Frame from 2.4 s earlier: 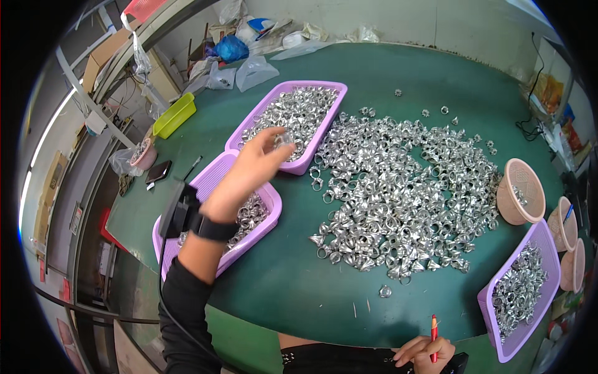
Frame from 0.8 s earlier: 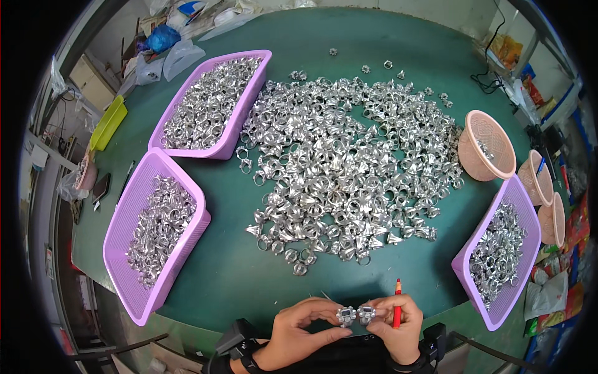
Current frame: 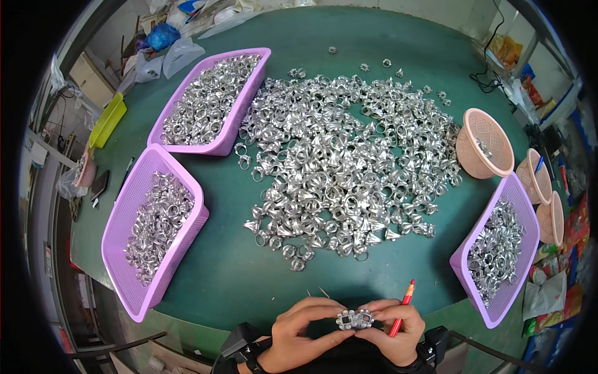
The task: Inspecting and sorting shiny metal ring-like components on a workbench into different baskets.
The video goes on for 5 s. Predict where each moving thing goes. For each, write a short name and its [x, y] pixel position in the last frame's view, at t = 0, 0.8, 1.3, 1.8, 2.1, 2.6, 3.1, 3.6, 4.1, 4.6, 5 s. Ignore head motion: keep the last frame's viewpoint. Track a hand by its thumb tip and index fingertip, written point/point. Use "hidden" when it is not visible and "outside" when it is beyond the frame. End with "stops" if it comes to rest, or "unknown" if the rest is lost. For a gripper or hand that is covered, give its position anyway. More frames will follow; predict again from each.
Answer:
red pencil: [403, 308] [407, 308] [409, 312] [405, 309] [406, 310] [410, 304] [361, 325] [358, 321] [367, 314] [393, 273] [411, 240]
shiny metal ring: [363, 319] [367, 320] [366, 323] [365, 322] [366, 324] [385, 292] [385, 292] [385, 292] [385, 292] [385, 292] [356, 294]
shiny metal ring: [346, 320] [347, 321] [347, 325] [349, 324] [348, 325] [333, 309] [332, 309] [333, 310] [340, 321] hidden hidden
left hand: [344, 332]/[339, 309] [344, 332]/[340, 310] [340, 332]/[342, 311] [347, 337]/[348, 313] [345, 335]/[348, 312] [328, 317]/[328, 303] [328, 317]/[325, 304] [327, 318]/[327, 304] [339, 325]/[337, 311] [363, 319]/[369, 300] [351, 305]/[360, 286]
right hand: [356, 333]/[380, 314] [358, 334]/[383, 312] [361, 334]/[384, 318] [361, 335]/[381, 314] [359, 337]/[380, 316] [403, 306]/[396, 289] [342, 320]/[350, 316] [341, 316]/[349, 311] [343, 326]/[349, 307] [527, 317]/[525, 297] [393, 246]/[397, 238]

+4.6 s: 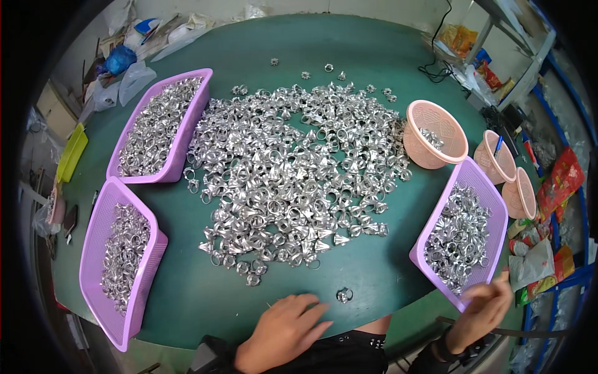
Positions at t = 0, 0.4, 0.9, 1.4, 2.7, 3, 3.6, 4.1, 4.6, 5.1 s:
red pencil: [344, 277] [357, 242] [354, 278] [351, 312] [349, 317] [345, 320] [353, 321] [350, 324] [350, 320] [486, 298]
shiny metal ring: [345, 295] [314, 301] [292, 307] hidden [284, 303] stops
shiny metal ring: [341, 240] [336, 242] [314, 288] [320, 315] [328, 322] [326, 324] [322, 316] [323, 316] [319, 315] [476, 273]
left hand: [324, 325]/[325, 306] [311, 313]/[316, 293] [310, 316]/[300, 289] [322, 324]/[319, 304] [319, 332]/[313, 320] [322, 334]/[316, 321] [319, 327]/[317, 319] [319, 326]/[317, 318] [316, 323]/[314, 316] [296, 324]/[287, 311]
right hand: [501, 299]/[494, 279] [340, 251]/[342, 242] [326, 295]/[332, 288] [339, 305]/[333, 304] [325, 333]/[335, 306] [326, 336]/[330, 312] [341, 316]/[349, 315] [334, 323]/[343, 320] [333, 319]/[340, 314] [483, 281]/[489, 267]

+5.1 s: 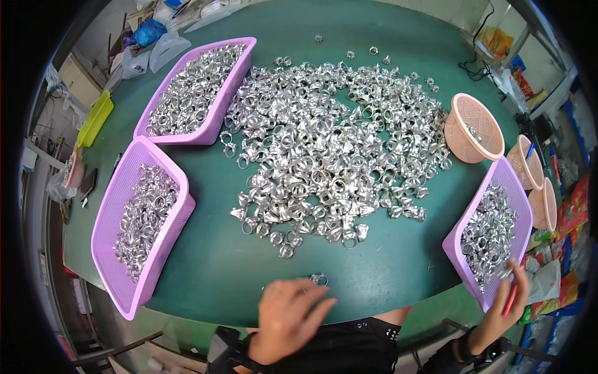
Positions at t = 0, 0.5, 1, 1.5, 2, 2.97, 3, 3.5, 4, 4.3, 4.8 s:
red pencil: [511, 297] [378, 290] [371, 300] [380, 299] [381, 302] [388, 293] [390, 296] [357, 304] [378, 293] [377, 292] [383, 241]
shiny metal ring: [319, 280] [335, 302] [347, 308] [345, 317] [349, 319] [334, 299] [333, 299] [330, 297] [326, 299] [316, 310] hidden
left hand: [326, 304]/[320, 290] [335, 309]/[334, 291] [351, 322]/[344, 295] [350, 329]/[345, 305] [352, 332]/[346, 311] [340, 312]/[333, 292] [339, 310]/[332, 292] [333, 306]/[330, 289] [333, 310]/[324, 289] [321, 321]/[311, 297] [176, 267]/[162, 256]
right hand: [511, 279]/[518, 267] [348, 303]/[353, 290] [350, 310]/[351, 302] [350, 315]/[355, 305] [352, 315]/[355, 307] [377, 289]/[367, 281] [379, 291]/[368, 282] [340, 300]/[348, 297] [366, 286]/[358, 282] [366, 289]/[355, 285] [359, 249]/[367, 232]

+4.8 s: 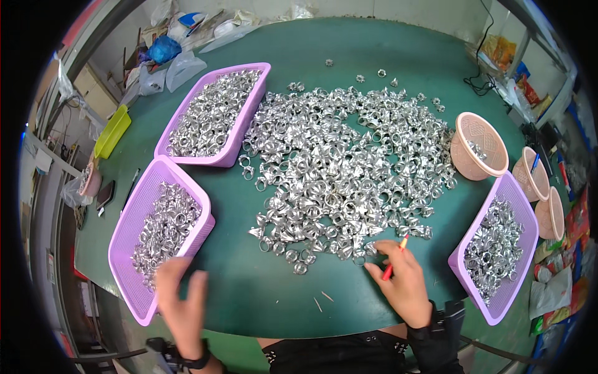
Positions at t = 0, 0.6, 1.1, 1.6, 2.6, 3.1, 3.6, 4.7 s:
red pencil: [395, 258] [407, 294] [402, 301] [393, 315] stops
shiny metal ring: hidden [324, 293] [337, 304] [344, 318] [347, 322] stops
shiny metal ring: [371, 249] [372, 289] [369, 299] [361, 317] [365, 319] stops
left hand: [200, 275]/[187, 264] [320, 308]/[319, 302] [337, 316]/[334, 294] [346, 331]/[340, 307] [344, 330]/[344, 312] [345, 330]/[345, 310] stops
right hand: [374, 265]/[381, 250] [387, 294]/[391, 287] [373, 309]/[377, 293] [354, 333]/[370, 312] [361, 330]/[378, 308] [361, 331]/[374, 308] [363, 329]/[373, 314] [363, 328]/[374, 308]

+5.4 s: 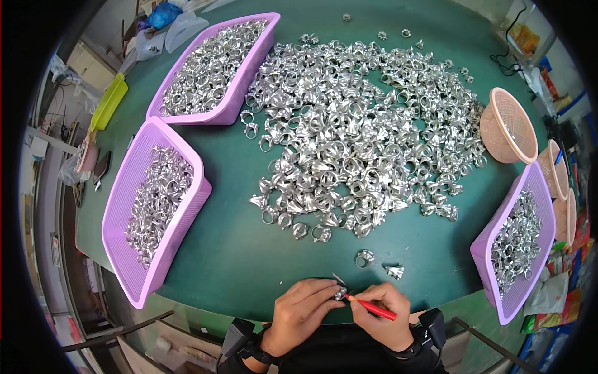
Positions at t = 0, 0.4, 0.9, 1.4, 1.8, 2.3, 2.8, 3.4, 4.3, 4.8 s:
red pencil: [372, 307] [365, 311] [378, 304] [389, 302] [449, 288] [437, 282] [436, 283] [431, 283] [430, 283] [423, 299]
shiny metal ring: [340, 294] [341, 294] [339, 295] [344, 301] [319, 348] [94, 223] [101, 220] hidden hidden hidden
shiny metal ring: [394, 271] [394, 271] [394, 271] [394, 271] [394, 271] [394, 271] [394, 271] [394, 270] [404, 279] [400, 296]
shiny metal ring: [364, 258] [364, 258] [364, 258] [364, 258] [364, 258] [364, 258] [364, 258] [364, 258] [351, 277] [374, 303]
left hand: [337, 303]/[335, 288] [336, 304]/[336, 289] [337, 305]/[335, 290] [338, 309]/[335, 294] [316, 353]/[322, 345] [96, 236]/[84, 220] [106, 231]/[86, 213] [281, 258]/[281, 239] [349, 286]/[354, 268] [373, 318]/[375, 292]
right hand: [352, 301]/[361, 296] [345, 307]/[354, 304] [356, 303]/[359, 292] [361, 311]/[365, 295] [441, 280]/[436, 267] [429, 274]/[420, 268] [429, 275]/[418, 270] [399, 278]/[412, 270] [404, 292]/[413, 277] [406, 305]/[406, 285]

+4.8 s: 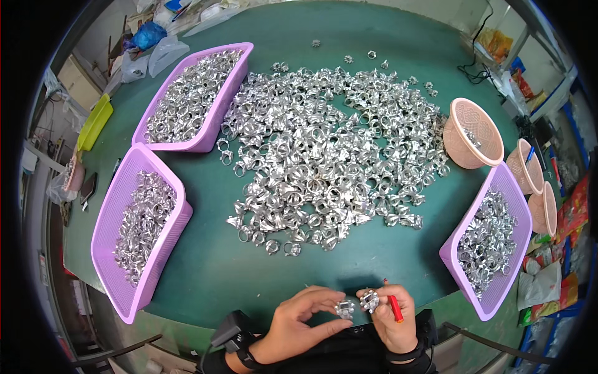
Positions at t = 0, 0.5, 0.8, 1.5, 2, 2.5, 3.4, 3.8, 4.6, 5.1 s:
red pencil: [393, 302] [387, 312] [387, 312] [387, 312] [387, 311] [390, 293] [357, 311] [364, 307] [357, 315] [350, 315]
shiny metal ring: [369, 300] [359, 312] [360, 315] [358, 316] [358, 318] [367, 287] stops
shiny metal ring: [345, 309] [342, 313] [341, 318] [339, 318] [343, 322] [331, 309] [322, 304] [332, 322] [321, 309] [320, 306]
left hand: [346, 322]/[345, 298] [344, 325]/[338, 300] [341, 325]/[335, 302] [337, 327]/[338, 305] [342, 332]/[344, 310] [326, 317]/[331, 301] [315, 310]/[325, 296] [318, 320]/[331, 310] [315, 316]/[325, 296] [312, 314]/[324, 294]
right hand: [377, 309]/[376, 291] [353, 327]/[368, 300] [354, 328]/[368, 306] [355, 332]/[366, 309] [353, 334]/[366, 310] [371, 296]/[373, 286] [339, 309]/[349, 301] [338, 320]/[345, 303] [343, 311]/[349, 304] [333, 311]/[340, 308]

